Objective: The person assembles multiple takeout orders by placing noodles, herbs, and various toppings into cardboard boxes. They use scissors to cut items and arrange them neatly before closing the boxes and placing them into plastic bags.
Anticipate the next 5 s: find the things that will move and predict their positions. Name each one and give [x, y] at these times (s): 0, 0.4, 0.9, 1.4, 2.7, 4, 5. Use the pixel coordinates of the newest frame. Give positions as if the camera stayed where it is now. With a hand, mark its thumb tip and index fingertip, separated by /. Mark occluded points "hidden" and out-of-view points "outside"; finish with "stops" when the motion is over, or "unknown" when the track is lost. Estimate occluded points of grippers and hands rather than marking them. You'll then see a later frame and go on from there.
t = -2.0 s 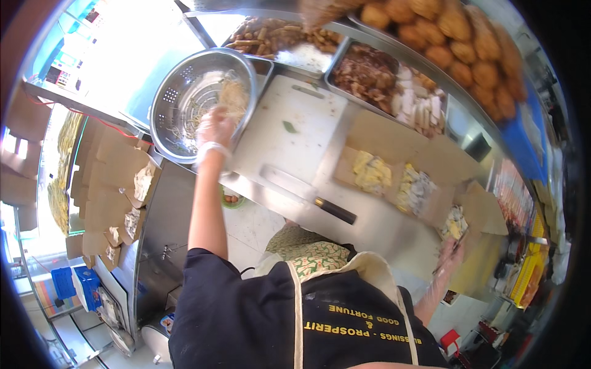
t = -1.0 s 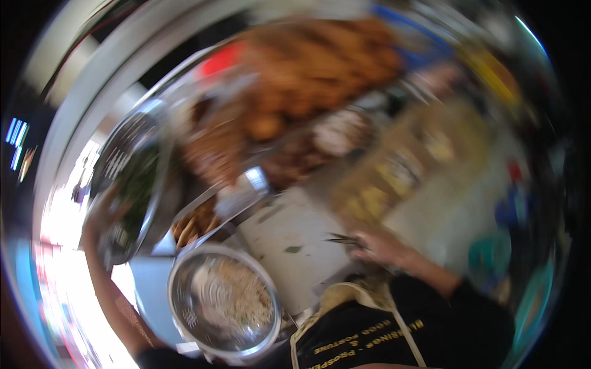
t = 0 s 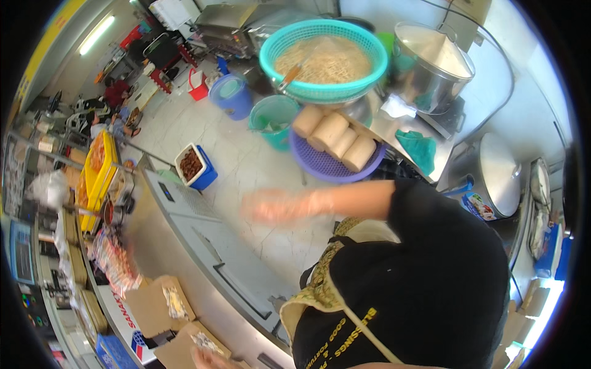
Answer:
wire mesh skimmer: [314, 61] [319, 55] [350, 58] [349, 67] [344, 64] [345, 70] [339, 59]
heap of bean sprouts: hidden hidden hidden hidden [329, 101] [340, 85] [343, 78]
left hand: [203, 351]/[191, 350] [236, 186]/[237, 168] [305, 97]/[302, 75] [319, 105]/[299, 89] [333, 87]/[328, 96] [341, 78]/[348, 54] [310, 99]/[319, 115]
right hand: [255, 221]/[247, 216] [283, 84]/[291, 90] [391, 82]/[385, 70] [390, 106]/[389, 97] [371, 109]/[373, 102] [347, 122]/[336, 120] [343, 124]/[346, 129]

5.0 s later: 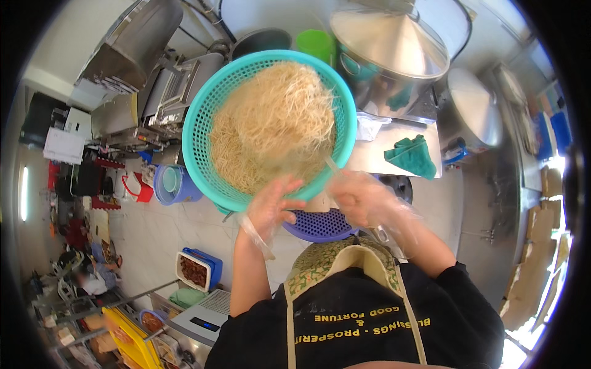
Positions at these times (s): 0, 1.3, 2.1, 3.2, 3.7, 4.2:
wire mesh skimmer: [288, 118] [312, 138] outside outside [199, 309] hidden
heap of bean sprouts: [284, 109] [255, 122] outside outside stops
left hand: [279, 178]/[292, 177] [192, 177]/[194, 137] outside [380, 367]/[378, 367] [365, 365]/outside [350, 357]/[351, 360]
right hand: [333, 188]/[337, 190] [419, 155]/[427, 155] outside/[419, 362] outside [365, 227]/[359, 221] [305, 5]/[300, 2]

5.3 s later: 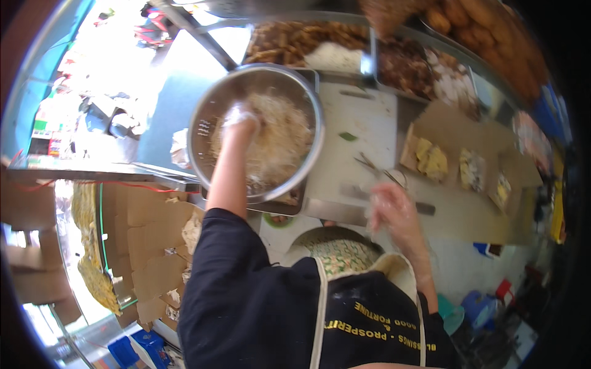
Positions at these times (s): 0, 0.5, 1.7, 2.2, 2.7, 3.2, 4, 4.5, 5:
steel kitchen scissors: [380, 171] [380, 171] [385, 173] [377, 186] [373, 191] [370, 192] [361, 202] [359, 199] [327, 202]
left hand: [262, 118]/[252, 111] [241, 126]/[233, 110] [228, 128]/[207, 119] [220, 131]/[211, 112] [240, 135]/[239, 134] [255, 146]/[246, 134] [219, 172]/[223, 152] [215, 186]/[211, 165] [195, 218]/[184, 201]
right hand: [385, 200]/[381, 190] [415, 199]/[412, 190] [381, 192]/[385, 178] [373, 200]/[378, 185] [371, 207]/[375, 190] [367, 210]/[371, 193] [355, 223]/[356, 204] [352, 219]/[352, 201] [326, 219]/[322, 202]

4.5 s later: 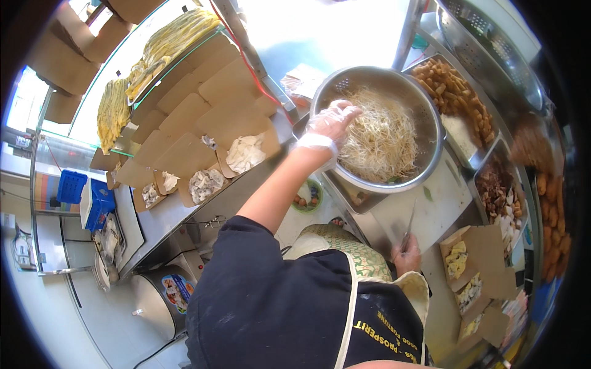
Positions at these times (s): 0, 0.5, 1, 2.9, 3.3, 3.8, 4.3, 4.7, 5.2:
steel kitchen scissors: [407, 235] [392, 217] [432, 245] [486, 272] [488, 264] [481, 291] [485, 321] [449, 277] [416, 269]
cardboard box of yellow rolls: [464, 256] [464, 256] [464, 256] [464, 256] [486, 250] [482, 277] [487, 307] [491, 300] [491, 300]
cardboard box of grey and yellow rolls: [476, 289] [476, 289] [476, 289] [492, 284] [498, 280] [492, 305] [496, 328] [497, 319] hidden
cardboard box with small portion of mixed rolls: [480, 325] [480, 325] [480, 325] [480, 325] [480, 325] [491, 331] [494, 348] [499, 335] hidden
left hand: [344, 130]/[358, 114] [302, 135]/[313, 114] [341, 178]/[354, 156] [413, 182]/[407, 164] [454, 232]/[454, 220] [439, 234]/[438, 223] [434, 245]/[432, 233] [403, 265]/[403, 257] [283, 299]/[283, 299]
right hand: [397, 245]/[406, 233] [388, 228]/[395, 214] [425, 257]/[428, 249] [479, 278]/[486, 278] [481, 272]/[485, 271] [476, 297]/[481, 295] [482, 323]/[486, 323] [448, 285]/[450, 282] [417, 277]/[420, 271]

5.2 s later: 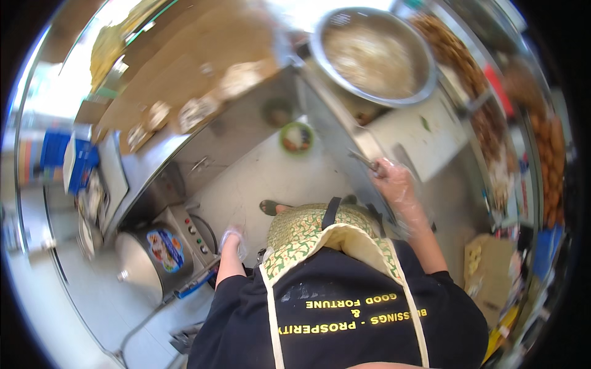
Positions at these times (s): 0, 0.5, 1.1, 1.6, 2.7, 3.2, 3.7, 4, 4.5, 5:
steel kitchen scissors: [368, 163] [132, 195] [112, 169] [102, 131] [84, 167] [86, 156] [88, 156] [95, 156] [100, 138] [104, 127]
gold-handled scissors: hidden hidden [96, 192] [96, 192] [94, 191] [99, 189] [97, 178] stops
clear plastic sheet: hidden [92, 196] [92, 196] [92, 196] [84, 189] [97, 175] [100, 170] stops
left hand: [237, 227]/[238, 229] [191, 268]/[194, 269] [130, 205]/[130, 202] [102, 145]/[102, 142] [81, 183]/[82, 188] [85, 176]/[86, 177] [79, 187]/[79, 186] [81, 183]/[82, 180] [94, 139]/[96, 137] [102, 144]/[105, 146]
right hand: [370, 174]/[373, 166] [141, 194]/[133, 192] [111, 180]/[120, 172] [99, 138]/[106, 138] [82, 174]/[86, 170] [85, 164]/[89, 161] [86, 164]/[90, 160] [92, 161]/[98, 157] [96, 144]/[102, 143] [99, 135]/[106, 134]

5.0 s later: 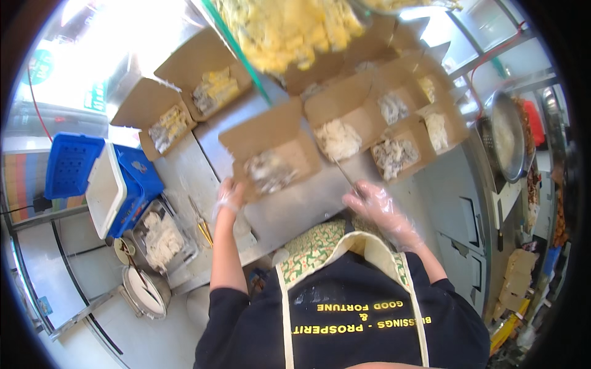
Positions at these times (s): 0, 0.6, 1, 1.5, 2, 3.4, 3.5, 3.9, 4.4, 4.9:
steel kitchen scissors: [351, 183] hidden hidden hidden hidden [244, 234] [241, 237] [206, 232] [216, 206] [223, 193]
cardboard box of grey rice rolls: [275, 161] [221, 114] stops
white rice noodle sheet: hidden hidden hidden hidden hidden [117, 271] [110, 280] [154, 234] [191, 195] [210, 189]
left hand: [242, 184]/[238, 184] [190, 146]/[190, 146] [206, 196]/[205, 195] [216, 215]/[214, 208] [184, 263]/[180, 256] [116, 278]/[111, 275] [105, 288]/[100, 285] [145, 235]/[141, 227] [189, 193]/[182, 188] [209, 197]/[202, 188]

